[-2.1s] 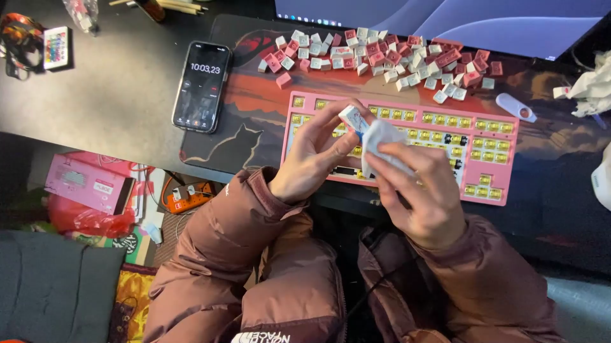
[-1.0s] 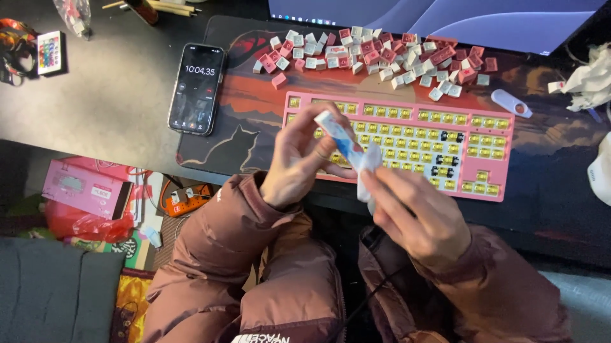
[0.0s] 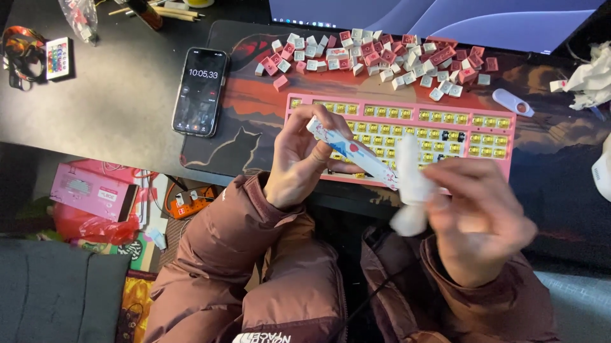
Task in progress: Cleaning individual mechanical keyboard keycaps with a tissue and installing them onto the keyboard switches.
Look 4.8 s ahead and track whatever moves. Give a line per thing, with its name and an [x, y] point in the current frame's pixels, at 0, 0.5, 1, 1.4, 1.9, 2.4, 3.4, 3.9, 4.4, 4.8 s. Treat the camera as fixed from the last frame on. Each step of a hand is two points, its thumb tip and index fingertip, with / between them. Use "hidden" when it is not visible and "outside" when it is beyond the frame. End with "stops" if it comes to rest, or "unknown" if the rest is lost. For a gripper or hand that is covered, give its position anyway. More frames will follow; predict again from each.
white spacebar keycap with blue mountain print: [352, 152] [361, 165] [359, 170] [358, 176] [360, 173] [355, 171] [355, 175] stops
thin white wet wipe: [411, 186] [381, 196] [379, 200] [379, 205] [376, 198] [373, 196] [376, 204] [372, 197] [370, 193] [372, 192]
left hand: [329, 145]/[328, 128] [345, 157]/[349, 141] [346, 157]/[351, 139] [346, 157]/[351, 143] [347, 160]/[353, 148] [341, 156]/[346, 145] [340, 162]/[346, 149] [345, 171]/[353, 157] [356, 171]/[358, 154] [358, 171]/[362, 154]
right hand: [431, 191]/[433, 173] [380, 190]/[378, 176] [375, 192]/[373, 177] [381, 188]/[371, 181] [372, 191]/[364, 180] [368, 192]/[360, 184] [378, 206]/[359, 182] [360, 197]/[352, 190] [357, 188]/[351, 197] [353, 191]/[349, 197]

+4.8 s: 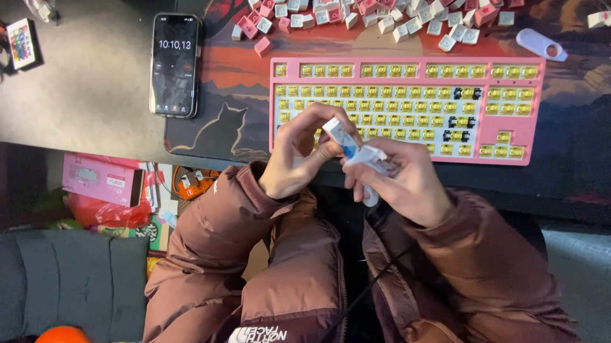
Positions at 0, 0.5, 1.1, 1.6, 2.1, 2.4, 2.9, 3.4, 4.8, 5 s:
white spacebar keycap with blue mountain print: [352, 152] [351, 153] [348, 163] [355, 162] [360, 171] [348, 164] [347, 161] [342, 170] [344, 175] [346, 177]
thin white wet wipe: [370, 167] [369, 168] [371, 188] [375, 174] [379, 176] [417, 160] [389, 159] [357, 177] [391, 186] [388, 191]
left hand: [351, 146]/[355, 126] [350, 148]/[355, 126] [334, 146]/[342, 130] [349, 152]/[356, 130] [353, 160]/[361, 142] [339, 143]/[366, 113] [347, 138]/[380, 111] [349, 147]/[383, 135] [350, 152]/[389, 144] [351, 153]/[388, 146]
right hand: [349, 168]/[346, 175] [349, 167]/[345, 174] [367, 210]/[345, 166] [356, 182]/[353, 186] [366, 183]/[356, 192] [415, 155]/[398, 155] [390, 150]/[387, 138] [371, 174]/[363, 157] [373, 162]/[366, 155] [303, 140]/[299, 127]

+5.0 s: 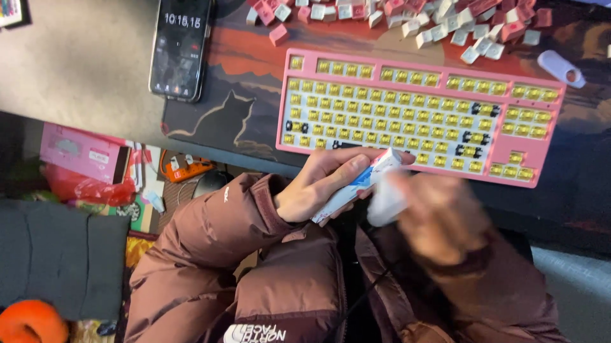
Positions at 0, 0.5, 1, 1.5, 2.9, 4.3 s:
white spacebar keycap with blue mountain print: [357, 184] [357, 187] [352, 178] [353, 178] [347, 177] [348, 170]
thin white wet wipe: [387, 197] [397, 194] [345, 218] [336, 222] [347, 224] [359, 207]
left hand: [367, 160]/[403, 157] [362, 163]/[394, 163] [361, 154]/[399, 150] [361, 150]/[399, 147] [343, 145]/[386, 137] [357, 145]/[388, 130]
right hand: [307, 136]/[303, 121] [402, 191]/[406, 172] [363, 210]/[354, 190] [352, 209]/[347, 188] [358, 221]/[347, 201] [363, 189]/[367, 184]

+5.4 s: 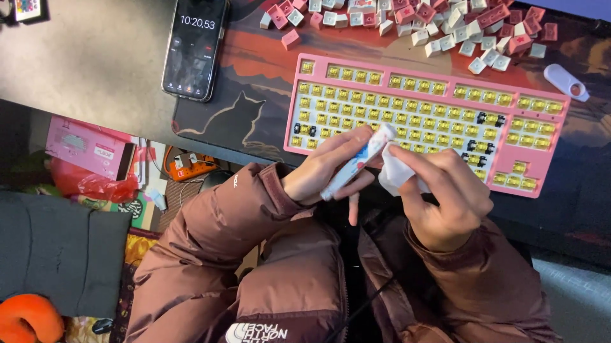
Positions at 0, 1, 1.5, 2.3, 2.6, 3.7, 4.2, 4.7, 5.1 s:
white spacebar keycap with blue mountain print: [359, 162] [351, 167] [353, 170] [349, 165] [331, 142] stops
thin white wet wipe: [395, 171] [370, 169] [329, 215] [321, 211] [545, 143] outside stops
lavender wire keycap puller: [563, 81] [563, 81] [563, 81] [563, 81] [563, 81] [563, 81] [563, 81] [565, 89] outside
left hand: [368, 137]/[372, 155] [364, 139]/[394, 141] [370, 148]/[401, 153] [370, 150]/[402, 142] [340, 108]/[371, 103] [344, 103]/[379, 100] [345, 104]/[379, 103] [344, 108]/[378, 105] [331, 101]/[375, 97]
right hand: [408, 164]/[393, 149] [376, 180]/[373, 153] [346, 210]/[339, 187] [345, 190]/[334, 179] [591, 123]/[577, 123] outside outside [557, 102]/[588, 97] outside

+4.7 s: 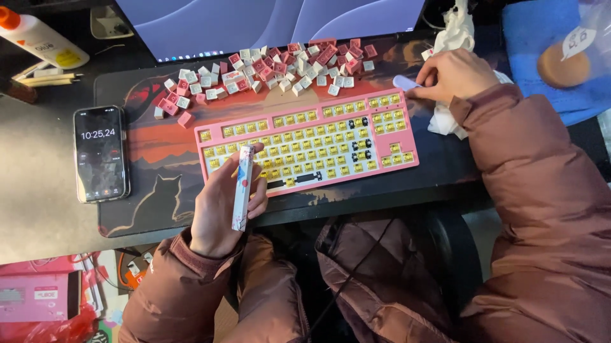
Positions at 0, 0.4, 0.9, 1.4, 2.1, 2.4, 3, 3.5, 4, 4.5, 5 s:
white spacebar keycap with blue mountain print: [243, 188] [238, 186] [240, 184] [240, 185] [260, 179] [285, 166] [280, 167] [273, 165] [275, 166] [266, 160] [273, 168]
crumpled white tissue: [456, 30] [456, 30] [456, 30] [456, 30] outside [358, 128] [353, 168] [342, 155] [318, 152] [274, 171] [267, 229]
lavender wire keycap puller: [407, 84] [481, 15] [403, 75] [420, 95] [406, 83] stops
left hand: [237, 159]/[265, 146] [223, 158]/[259, 142] [230, 160]/[261, 141] [230, 162]/[261, 142] [245, 165]/[266, 151] [277, 163]/[294, 133] [269, 169]/[283, 131] [262, 167]/[274, 133] [264, 168]/[276, 137] [258, 162]/[267, 132] [266, 166]/[274, 135]
right hand: [407, 94]/[424, 83] [472, 19]/[476, 17] [418, 75]/[407, 55] [407, 86]/[420, 60] [494, 21]/outside [382, 133]/[369, 108] [351, 163]/[339, 133] [333, 151]/[327, 144] [309, 159]/[313, 126] [278, 181]/[265, 173] [270, 222]/[254, 212]

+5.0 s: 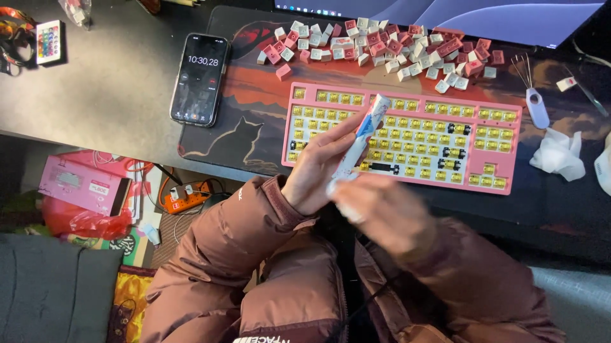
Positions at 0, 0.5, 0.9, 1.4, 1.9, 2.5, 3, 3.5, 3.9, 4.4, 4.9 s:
white spacebar keycap with blue mountain print: [359, 142] [361, 137] [362, 141] [362, 145] [358, 136] [344, 125] [343, 124] [340, 119] [332, 125] [348, 134] [368, 132]
crumpled white tissue: [344, 198] [346, 177] [418, 162] [393, 123] [359, 136] [367, 177] [344, 140] [380, 184] [350, 190] [344, 162] [391, 162]
left hand: [354, 138]/[370, 110] [352, 138]/[370, 109] [356, 139]/[377, 109] [359, 140]/[376, 105] [354, 146]/[367, 102] [339, 118]/[349, 83] [336, 118]/[348, 88] [329, 112]/[329, 77] [326, 126]/[312, 88] [342, 129]/[318, 88] [360, 155]/[321, 86]
right hand: [352, 192]/[340, 177] [341, 179]/[334, 167] [402, 177]/[402, 152] [382, 132]/[388, 113] [353, 151]/[349, 142] [372, 193]/[364, 161] [348, 152]/[342, 137] [362, 197]/[376, 174] [345, 197]/[353, 185] [334, 164]/[336, 157] [360, 161]/[370, 136]

